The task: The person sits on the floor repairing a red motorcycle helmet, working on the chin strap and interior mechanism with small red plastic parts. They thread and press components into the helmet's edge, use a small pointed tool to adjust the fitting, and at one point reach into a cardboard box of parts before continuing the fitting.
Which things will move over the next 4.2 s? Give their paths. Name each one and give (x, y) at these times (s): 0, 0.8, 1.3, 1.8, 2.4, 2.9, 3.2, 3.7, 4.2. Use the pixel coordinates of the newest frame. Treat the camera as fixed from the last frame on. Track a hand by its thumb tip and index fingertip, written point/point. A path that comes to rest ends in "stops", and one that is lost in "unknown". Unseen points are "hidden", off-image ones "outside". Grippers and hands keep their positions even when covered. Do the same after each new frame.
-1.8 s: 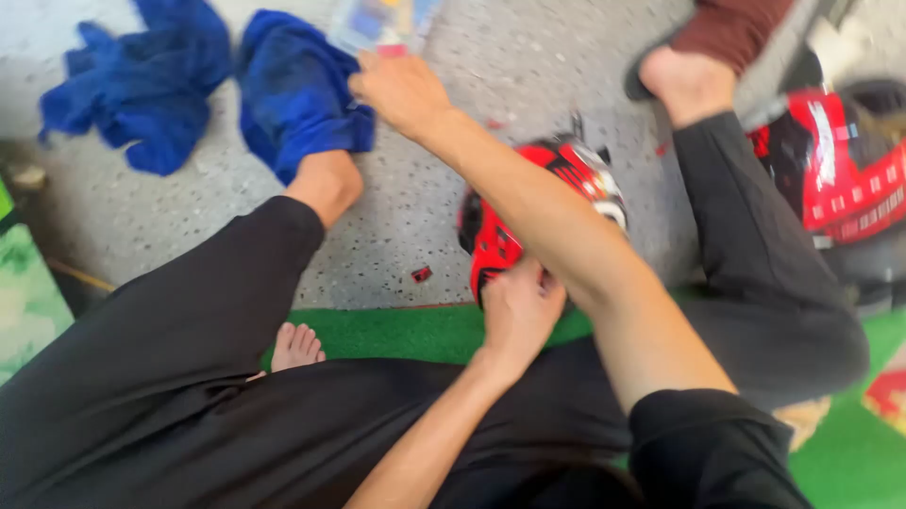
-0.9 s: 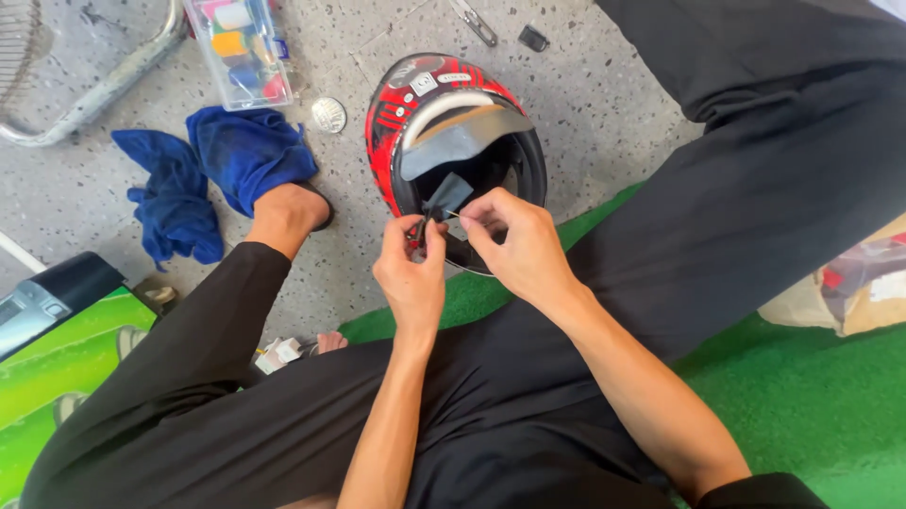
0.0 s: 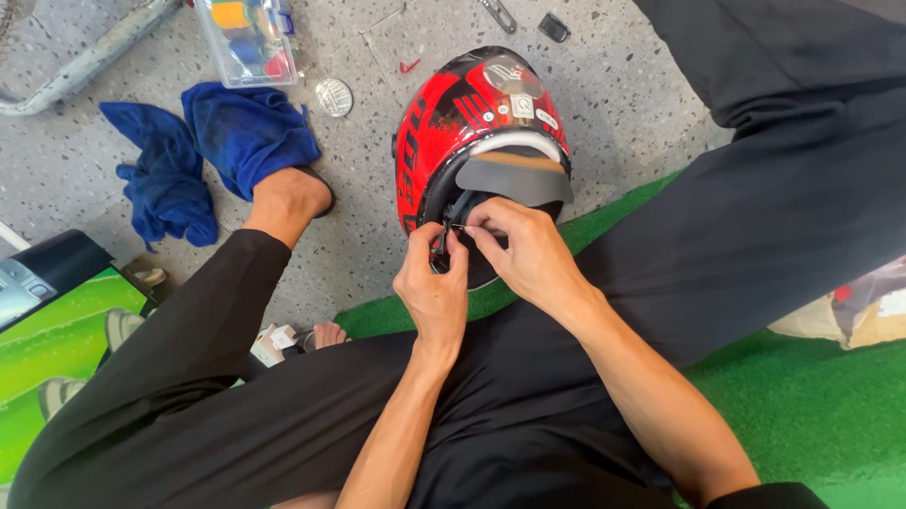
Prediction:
red and black motorcycle helmet: (481, 156) (486, 147) (485, 145) (485, 157) (476, 170) (502, 202) (508, 207) (504, 217) (502, 218)
sewing needle with thread: (459, 226) (456, 217) (462, 217) (466, 215) (478, 202) (526, 204) (532, 204) (527, 212) (535, 203)
left hand: (452, 234)/(438, 226) (460, 229)/(443, 220) (461, 227)/(444, 214) (455, 236)/(452, 218) (459, 252)/(460, 228) (470, 285)/(475, 263) (476, 279)/(474, 261) (477, 280)/(471, 263) (471, 275)/(468, 257)
right hand: (472, 232)/(476, 223) (470, 222)/(468, 220) (476, 223)/(471, 215) (481, 219)/(476, 211) (492, 220)/(493, 212) (539, 214)/(540, 196) (547, 230)/(548, 207) (537, 236)/(540, 221) (536, 228)/(543, 213)

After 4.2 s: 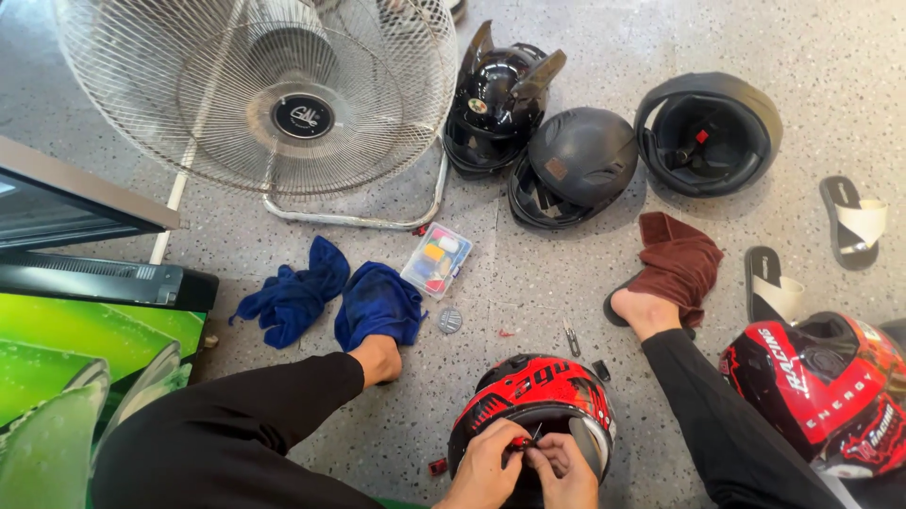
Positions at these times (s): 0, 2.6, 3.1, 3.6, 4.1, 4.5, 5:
red and black motorcycle helmet: (531, 427) hidden hidden hidden (546, 395) (548, 365) (565, 358)

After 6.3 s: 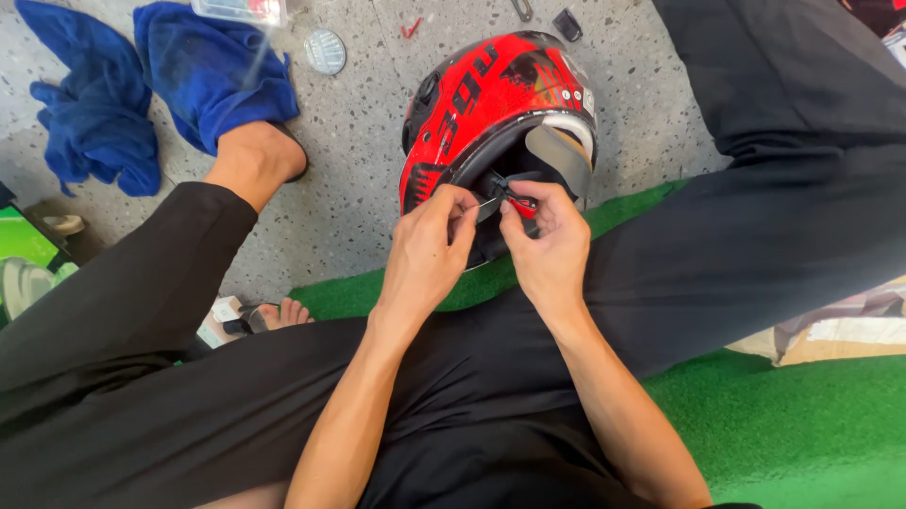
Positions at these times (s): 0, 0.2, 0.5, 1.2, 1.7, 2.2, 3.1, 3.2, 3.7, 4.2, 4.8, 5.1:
red and black motorcycle helmet: (497, 139) (495, 140) (493, 135) (487, 131) (480, 138) (485, 138) (487, 137) (488, 138) (486, 145) (485, 150) (481, 147) (478, 144)
sewing needle with thread: (488, 202) (486, 201) (487, 199) (484, 199) (483, 200) (486, 206) (512, 195) (534, 194) (603, 218) (660, 251) (688, 252) (687, 258)
right hand: (502, 206)/(512, 185) (501, 202)/(512, 186) (506, 200)/(510, 186) (498, 209)/(497, 193) (498, 219)/(507, 202) (504, 214)/(496, 204) (520, 197)/(524, 192) (549, 191)/(551, 188) (632, 213)/(628, 210) (685, 248)/(678, 242) (711, 253)/(701, 246) (696, 267)/(690, 258)

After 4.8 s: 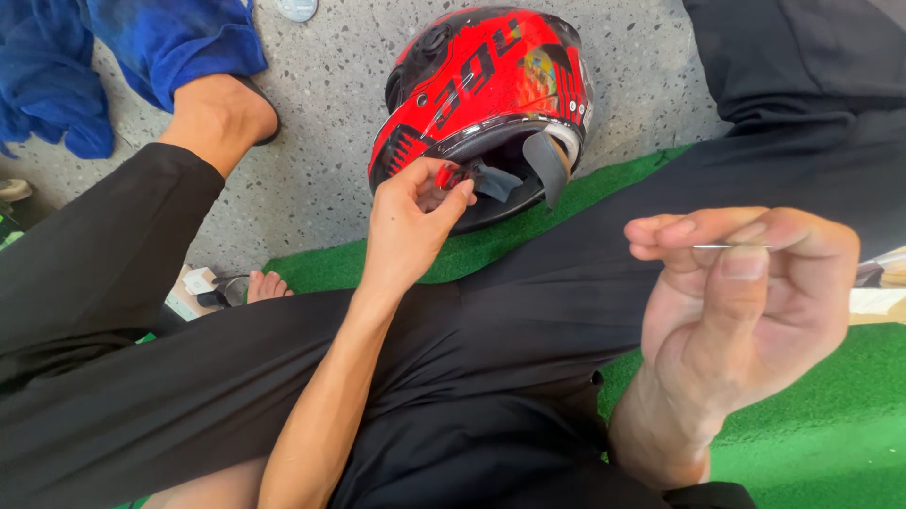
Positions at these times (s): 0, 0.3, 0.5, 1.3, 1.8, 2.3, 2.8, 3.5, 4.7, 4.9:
sewing needle with thread: (725, 246) (723, 253) (646, 222) (482, 156) (480, 154) (475, 162) (468, 164) (439, 144) (458, 151) (459, 153)
left hand: (467, 182)/(460, 182) (471, 184)/(461, 184) (468, 187)/(456, 172) (451, 178)/(454, 164) (460, 186)/(450, 164) (460, 196)/(457, 174) (456, 186)/(455, 172) (439, 168)/(441, 152) (455, 175)/(453, 162) (457, 179)/(453, 162)
right hand: (755, 249)/(738, 238) (737, 265)/(725, 252) (658, 260)/(655, 258) (505, 144)/(495, 116) (488, 136)/(482, 122) (491, 138)/(472, 135) (483, 137)/(461, 137) (481, 137)/(473, 114) (466, 183)/(468, 173) (466, 181)/(470, 179)

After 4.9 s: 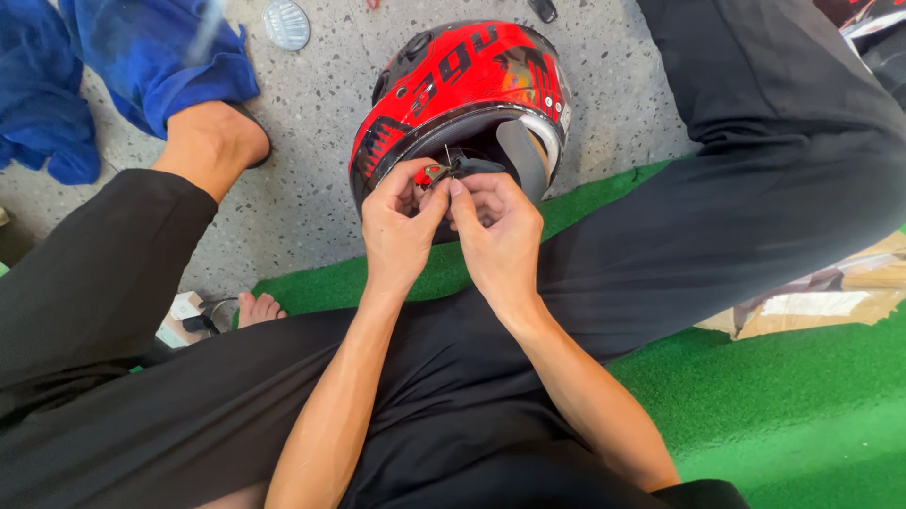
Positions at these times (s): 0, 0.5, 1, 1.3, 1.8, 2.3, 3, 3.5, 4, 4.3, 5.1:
red and black motorcycle helmet: (462, 123) (465, 124) (468, 132) (465, 135) (455, 136) (441, 147) (422, 164) (417, 152) stops
sewing needle with thread: (449, 160) (459, 171) (443, 273) (445, 328) (570, 261) hidden hidden hidden (442, 174) (437, 174) (436, 169)
left hand: (448, 185)/(443, 170) (455, 188)/(446, 172) (452, 187)/(445, 168) (449, 185)/(442, 169) (442, 180)/(433, 159) (439, 183)/(426, 156) (453, 187)/(442, 172) (422, 171)/(436, 167) (418, 173)/(437, 167) (423, 173)/(442, 166) (430, 174)/(443, 162)
right hand: (457, 186)/(460, 185) (466, 192)/(464, 197) (457, 298)/(456, 299) (451, 378)/(457, 371) (592, 264)/(596, 262) (597, 237)/(599, 232) (520, 304)/(523, 293) (575, 204)/(572, 197) (458, 170)/(464, 146) (455, 166)/(470, 152) (445, 172)/(461, 163)

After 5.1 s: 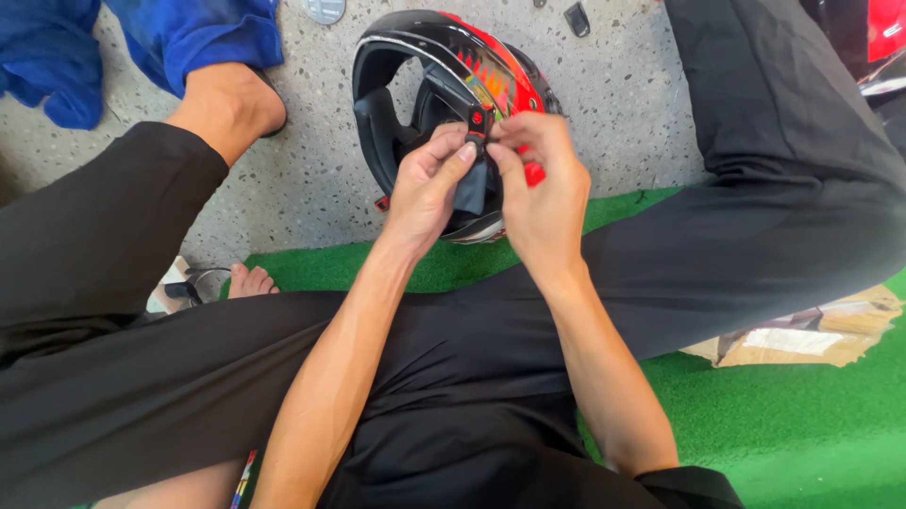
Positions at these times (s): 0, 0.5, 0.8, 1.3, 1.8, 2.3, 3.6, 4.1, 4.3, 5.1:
red and black motorcycle helmet: (456, 123) (459, 134) (459, 137) (470, 131) (470, 135) (470, 131) (463, 131) stops
sewing needle with thread: (486, 143) (481, 150) (494, 152) (517, 156) (512, 159) (525, 169) (550, 155) hidden hidden hidden
left hand: (471, 151)/(485, 141) (478, 155)/(481, 147) (481, 149)/(481, 148) (480, 149)/(478, 144) (484, 156)/(488, 142) (488, 164)/(490, 148) (480, 158)/(481, 144) (476, 157)/(476, 143) (476, 157)/(478, 142) (461, 141)/(464, 137)
right hand: (492, 148)/(513, 140) (483, 155)/(488, 146) (546, 142)/(551, 146) (535, 160)/(533, 147) (523, 164)/(533, 141) (513, 171)/(523, 141) (556, 158)/(557, 135) (524, 165)/(524, 142) (504, 173)/(512, 151) (612, 233)/(609, 226)

